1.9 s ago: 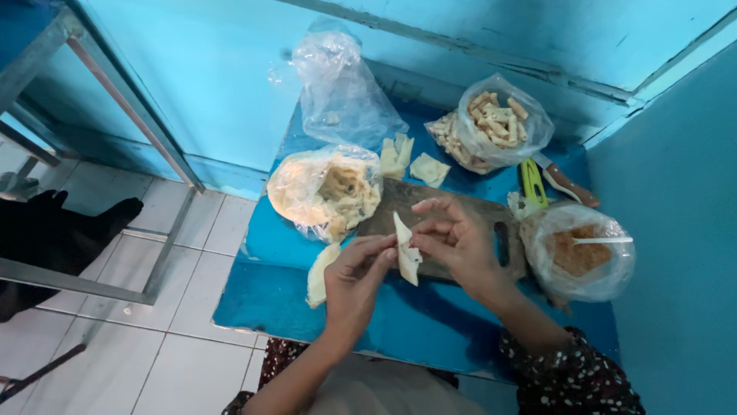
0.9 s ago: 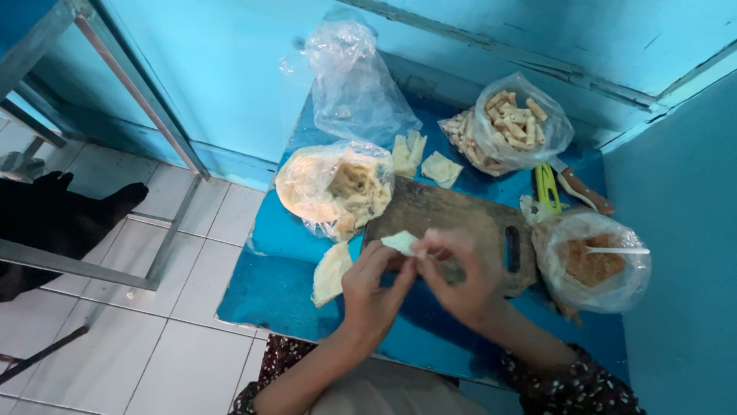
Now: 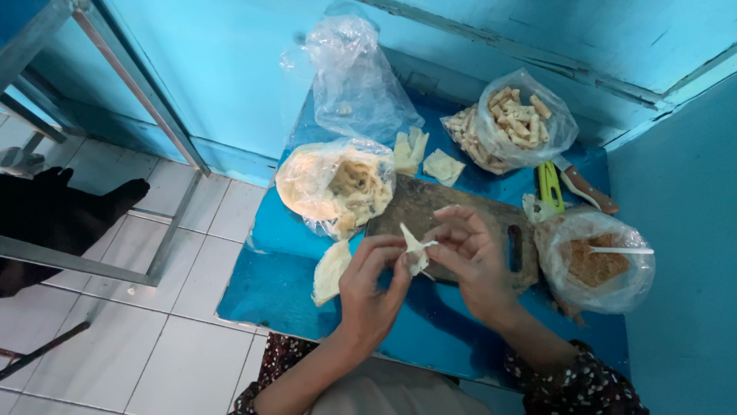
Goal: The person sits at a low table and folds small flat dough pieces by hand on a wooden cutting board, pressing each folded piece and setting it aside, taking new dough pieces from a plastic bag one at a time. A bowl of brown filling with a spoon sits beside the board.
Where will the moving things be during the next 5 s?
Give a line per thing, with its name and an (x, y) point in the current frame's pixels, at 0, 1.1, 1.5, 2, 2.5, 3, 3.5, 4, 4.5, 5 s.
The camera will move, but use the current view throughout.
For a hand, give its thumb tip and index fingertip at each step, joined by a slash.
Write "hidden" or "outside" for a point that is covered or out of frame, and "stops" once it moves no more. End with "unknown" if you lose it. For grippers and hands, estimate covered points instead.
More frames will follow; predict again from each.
thin square dough wrapper: (415, 250) (418, 257) (416, 257) (442, 213) (459, 206) (428, 230) (421, 221) (416, 215) (416, 215) (410, 214)
thin square dough wrapper: hidden hidden hidden (376, 235) (333, 240) (328, 250) (357, 257) (408, 268) (416, 236) (420, 241)
left hand: (407, 257)/(402, 248) (396, 263)/(395, 256) (406, 255)/(399, 244) (363, 247)/(357, 242) (315, 252)/(317, 245) (308, 262)/(311, 251) (331, 269)/(332, 257) (396, 270)/(398, 271) (401, 241)/(398, 228) (392, 246)/(394, 232)
right hand: (434, 250)/(440, 217) (427, 255)/(437, 223) (431, 250)/(431, 241) (465, 212)/(457, 202) (478, 203)/(479, 191) (471, 217)/(474, 198) (422, 206)/(421, 181) (424, 270)/(418, 241) (421, 246)/(422, 221) (414, 207)/(413, 181)

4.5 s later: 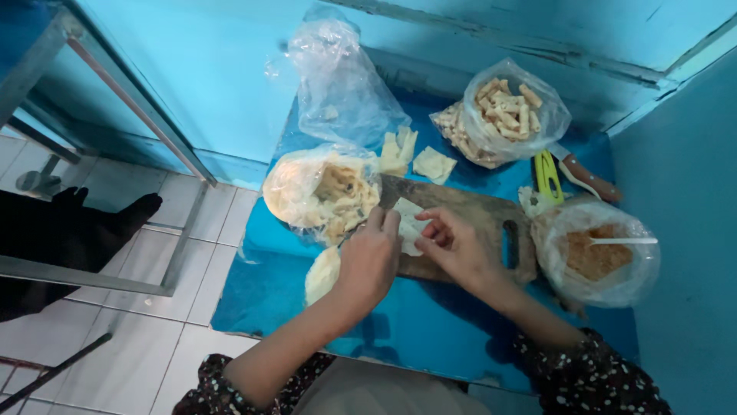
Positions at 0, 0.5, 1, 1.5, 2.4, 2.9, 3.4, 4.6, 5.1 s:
stack of pale dough wrappers: (321, 274) (321, 274) (321, 274) (321, 274) (384, 253) (387, 252) (389, 255) (326, 270) (326, 266)
rounded pale dough wrapper: hidden hidden hidden hidden hidden hidden (409, 245) (457, 209) (395, 241)
left hand: (397, 241)/(392, 229) (388, 247)/(388, 233) (394, 239)/(392, 230) (327, 256)/(307, 244) (377, 263)/(350, 217) (394, 269)/(351, 222) (382, 267)/(356, 229) (363, 305)/(351, 296) (358, 283)/(355, 259)
right hand: (419, 245)/(418, 220) (408, 206)/(406, 180) (415, 196)/(413, 174) (436, 230)/(432, 212) (401, 274)/(406, 245) (414, 259)/(407, 245) (418, 255)/(416, 244) (475, 206)/(469, 195) (406, 271)/(392, 246)

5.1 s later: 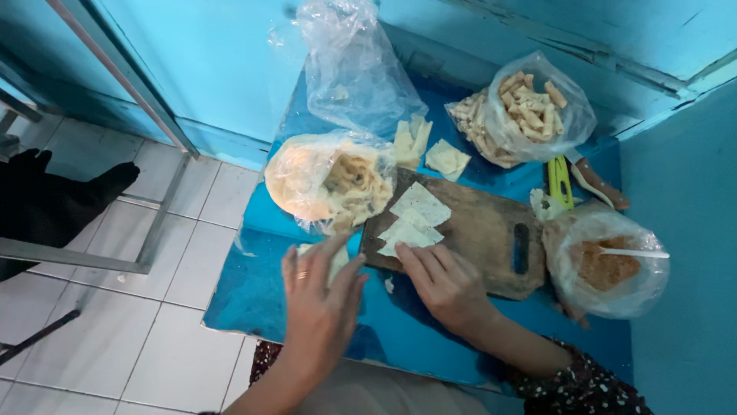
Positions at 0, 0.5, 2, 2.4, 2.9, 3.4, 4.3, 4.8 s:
stack of pale dough wrappers: (330, 262) (313, 256) stops
rounded pale dough wrapper: (403, 239) (406, 244) (419, 251) stops
left hand: (362, 280)/(360, 255) (385, 279)/(392, 255) (392, 242)/(395, 221) (386, 248)/(392, 231) (388, 248)/(396, 226) (393, 239)/(406, 209) (385, 245)/(391, 230) (386, 253)/(391, 236)
right hand: (410, 269)/(399, 243) (429, 252)/(430, 238) (438, 240)/(414, 224) (446, 231)/(432, 210) (442, 220)/(423, 201) (453, 221)/(425, 205) (445, 220)/(423, 207) (445, 220)/(420, 208)

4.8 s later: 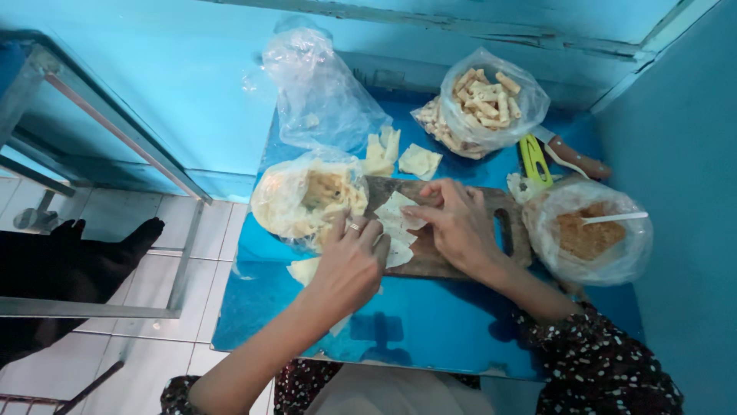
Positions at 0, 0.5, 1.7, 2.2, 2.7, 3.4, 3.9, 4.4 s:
thin square dough wrapper: (398, 211) (412, 210) (408, 209) (411, 210) (414, 209) (405, 210) (403, 208) (419, 207)
left hand: (378, 259)/(380, 242) (393, 236)/(393, 215) (392, 244)/(397, 212) (388, 232)/(394, 210) (388, 219)/(394, 205) (384, 224)/(389, 205) (382, 220)/(389, 199) (377, 214)/(384, 195)
right hand: (431, 219)/(405, 212) (449, 198)/(416, 179) (427, 212)/(407, 185) (437, 213)/(424, 178) (438, 213)/(434, 183) (413, 203)/(409, 163) (411, 226)/(406, 188) (447, 211)/(434, 182)

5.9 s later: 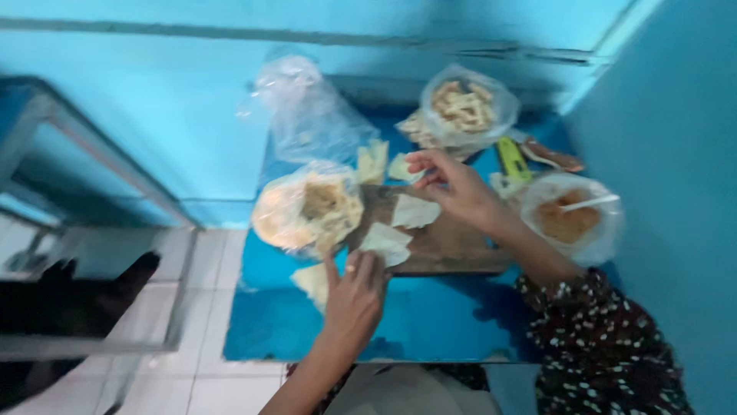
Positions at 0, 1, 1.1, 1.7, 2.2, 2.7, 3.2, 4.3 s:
left hand: (387, 278)/(377, 259) (382, 283)/(387, 268) (384, 284)/(389, 266) (375, 272)/(363, 264) (374, 271)/(364, 263) (376, 276)/(372, 270) (371, 274)/(367, 264) (374, 273)/(373, 261)
right hand: (419, 187)/(406, 157) (554, 242)/(546, 210) (553, 236)/(556, 208) (413, 251)/(414, 212) (404, 262)/(396, 249) (422, 246)/(414, 234) (553, 237)/(552, 211) (393, 266)/(388, 250)

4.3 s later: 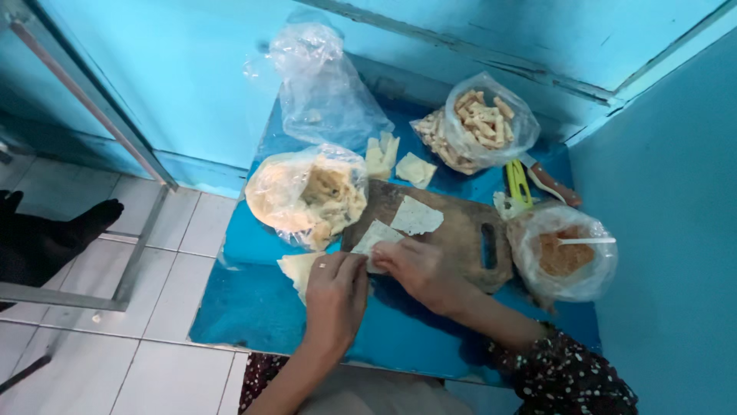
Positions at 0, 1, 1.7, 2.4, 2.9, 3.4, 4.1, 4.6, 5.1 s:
thin square dough wrapper: (382, 232) (382, 232) (382, 232) (368, 236) (370, 232) (374, 230) (376, 229) (381, 231) (373, 229)
left hand: (361, 271)/(363, 258) (374, 275)/(381, 248) (374, 279)/(377, 262) (365, 263)/(364, 256) (368, 261)/(365, 253) (366, 252)/(365, 238) (365, 250)/(365, 240) stops
right hand: (382, 266)/(381, 250) (403, 260)/(404, 231) (399, 260)/(401, 229) (375, 253)/(373, 224) (379, 251)/(384, 233) (384, 255)/(384, 235) (385, 250)/(383, 229) (393, 255)/(387, 244) (381, 242)/(380, 222)

